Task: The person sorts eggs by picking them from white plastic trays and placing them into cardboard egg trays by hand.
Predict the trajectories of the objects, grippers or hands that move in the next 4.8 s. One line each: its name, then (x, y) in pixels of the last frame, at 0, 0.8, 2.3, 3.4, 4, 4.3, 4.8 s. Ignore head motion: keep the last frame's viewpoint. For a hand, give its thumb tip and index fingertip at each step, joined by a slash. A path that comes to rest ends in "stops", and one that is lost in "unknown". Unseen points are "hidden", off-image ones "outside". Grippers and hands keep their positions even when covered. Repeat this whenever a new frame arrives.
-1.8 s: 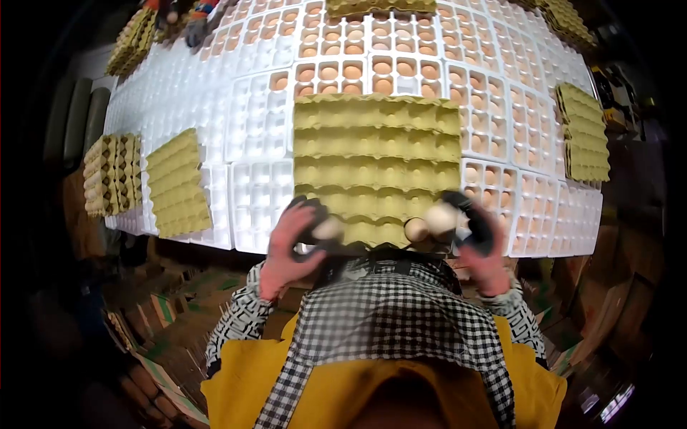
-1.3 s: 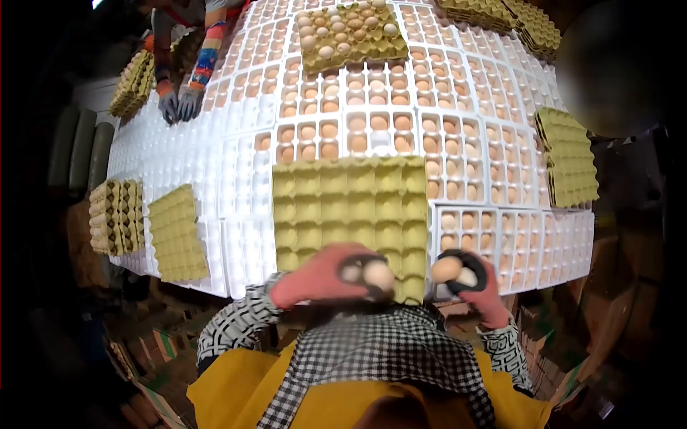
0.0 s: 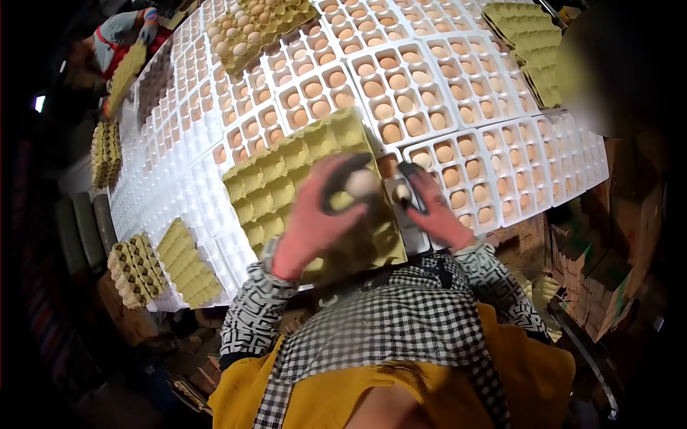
yellow-green cardboard egg tray: (311, 198) (315, 204) (557, 65) (546, 87) stops
yellow-green cardboard egg tray: hidden hidden (318, 202) (439, 101) stops
white egg: hidden hidden (355, 257) (497, 156) (495, 144) stops
cream egg: hidden hidden (378, 249) (517, 151) (515, 144) stops
white egg: hidden hidden (332, 264) (472, 163) (475, 150) stops
brown egg: hidden hidden (313, 269) (446, 171) (452, 157) stops
cream egg: hidden hidden hidden (417, 181) (426, 164) stops
left hand: (368, 204)/(361, 156) (246, 223)/(223, 208) (281, 216)/(248, 205) (400, 117)/(379, 113) (401, 99)/(380, 87) (385, 76)/(367, 58) (377, 62)/(370, 51)
right hand: (409, 211)/(408, 176) (427, 250)/(429, 212) (592, 120)/(587, 110) (513, 110)/(512, 100) (463, 115)/(457, 85) (502, 67)/(489, 43) (447, 53)/(430, 40)

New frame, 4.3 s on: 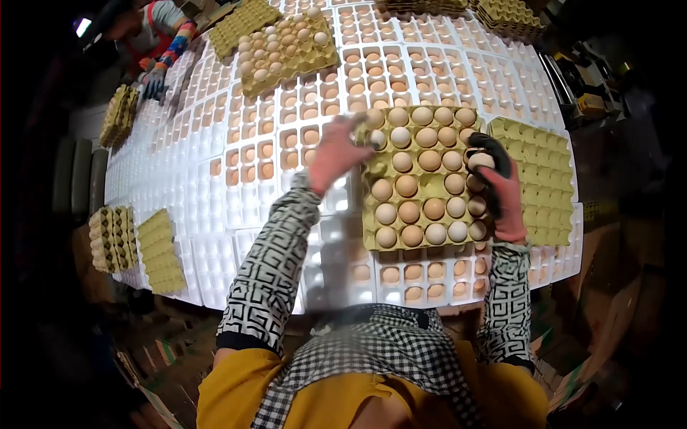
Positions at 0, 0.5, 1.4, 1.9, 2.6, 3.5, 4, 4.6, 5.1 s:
left hand: (371, 149)/(361, 126) (371, 130)/(368, 117) (259, 198)/(255, 190) (300, 180)/(295, 163) (406, 160)/(397, 137) (295, 238)/(283, 219) (321, 243)/(313, 218) (406, 137)/(408, 123) (445, 113)/(432, 98)
right hand: (477, 166)/(474, 140) (436, 137)/(425, 120) (293, 188)/(293, 163) (383, 136)/(408, 126) (460, 98)/(459, 77) (327, 238)/(324, 214) (399, 186)/(424, 167) (460, 139)/(479, 137) (477, 124)/(474, 101)

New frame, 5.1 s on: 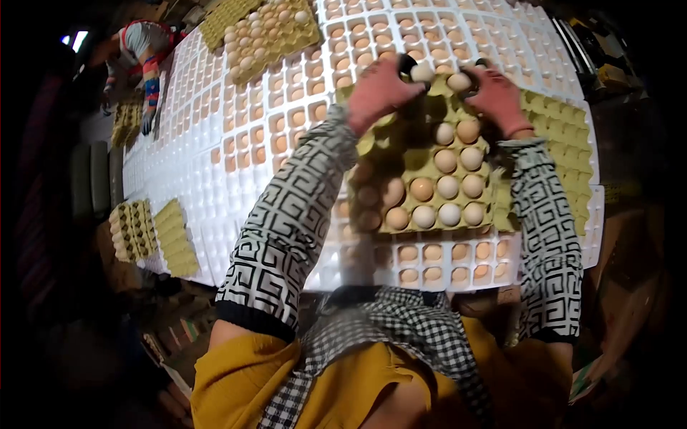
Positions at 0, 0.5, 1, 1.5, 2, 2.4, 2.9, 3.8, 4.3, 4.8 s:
left hand: (424, 83)/(410, 67) (312, 273)/(299, 252) (318, 283)/(316, 270) (349, 185)/(369, 168) (371, 211)/(365, 182) (278, 281)/(273, 262) (263, 263)/(254, 250) (402, 229)/(402, 204) (407, 168)/(416, 144) (244, 255)/(238, 245)
right hand: (470, 92)/(466, 66) (339, 274)/(331, 259) (344, 290)/(333, 278) (395, 210)/(399, 183) (427, 198)/(424, 176) (371, 288)/(371, 270) (280, 277)/(269, 264) (470, 192)/(491, 189) (484, 173)/(484, 143) (330, 278)/(325, 248)

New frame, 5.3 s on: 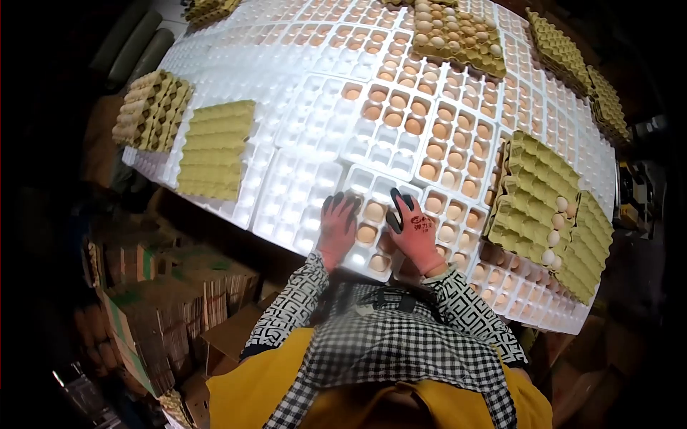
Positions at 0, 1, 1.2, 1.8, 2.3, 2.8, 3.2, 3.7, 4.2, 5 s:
white egg: (547, 257) (547, 257) (547, 257) (547, 257) (547, 257) (547, 257) (547, 257) (574, 271) (496, 196) hidden
left hand: (352, 220)/(353, 201) (570, 193)/(570, 179) (567, 224)/(563, 211) (413, 228)/(403, 208) (343, 190)/(337, 170) (328, 235)/(330, 220) (451, 255)/(457, 229) (548, 265)/(557, 259) (425, 174)/(424, 151) (493, 216)/(494, 193)
right hand: (389, 221)/(394, 195) (568, 227)/(576, 216) (586, 238)/(588, 223) (569, 271)/(573, 262) (530, 225)/(544, 208) (353, 268)/(340, 252) (547, 273)/(562, 252) (572, 278)/(582, 267) (497, 207)/(509, 182) (523, 266)/(538, 236)

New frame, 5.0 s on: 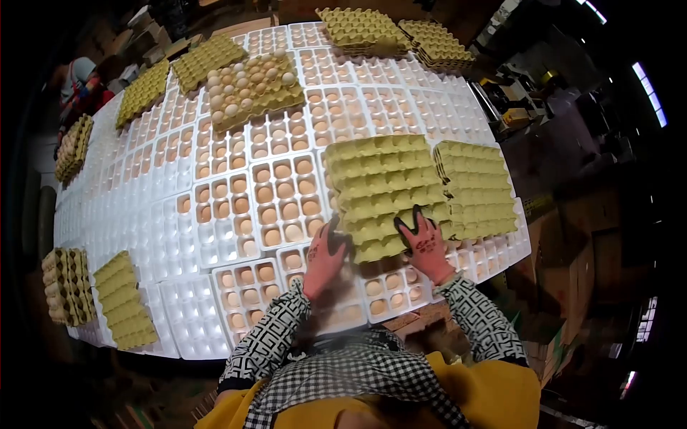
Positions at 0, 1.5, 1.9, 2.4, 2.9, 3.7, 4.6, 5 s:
yellow-green cardboard egg tray: (389, 195) (475, 187) stops
yellow-green cardboard egg tray: hidden (360, 241) (306, 278) stops
left hand: (341, 242)/(331, 221) (302, 281)/(285, 258) (241, 287)/(229, 269) (227, 245)/(230, 236) (259, 298)/(246, 278) (204, 281)/(191, 260) (194, 234)/(183, 218) (257, 282)/(257, 254)
right hand: (407, 258)/(403, 225) (412, 215)/(417, 207) (322, 255)/(331, 227) (280, 248)/(280, 221) (286, 250)/(279, 230) (230, 254)/(216, 234) (326, 201)/(328, 182) (303, 247)/(302, 218)

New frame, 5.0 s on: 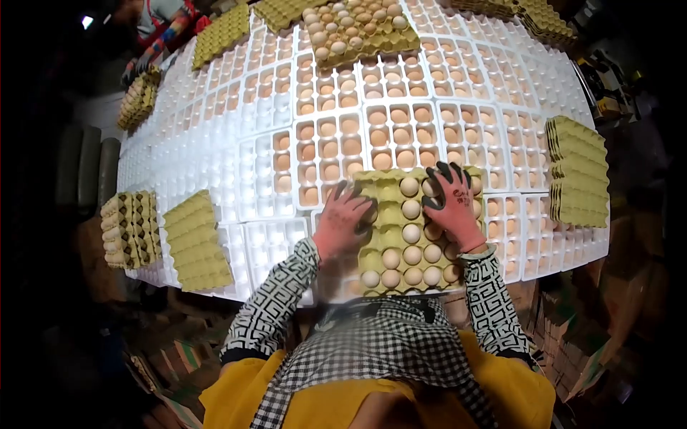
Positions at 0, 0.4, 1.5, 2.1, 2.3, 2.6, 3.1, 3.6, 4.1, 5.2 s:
left hand: (367, 231)/(373, 201) (341, 113)/(332, 91) (431, 202)/(435, 173) (431, 220)/(432, 201) (384, 213)/(370, 184) (235, 152)/(222, 147) (243, 104)/(233, 95) (324, 187)/(324, 158) (421, 219)/(424, 199) (380, 213)/(371, 187)
right hand: (425, 200)/(429, 169) (410, 199)/(413, 173) (486, 194)/(491, 172) (461, 190)/(464, 175) (462, 193)/(463, 172) (347, 147)/(350, 130) (258, 112)/(260, 96) (460, 149)/(460, 134) (460, 221)/(462, 196) (498, 228)/(491, 212)

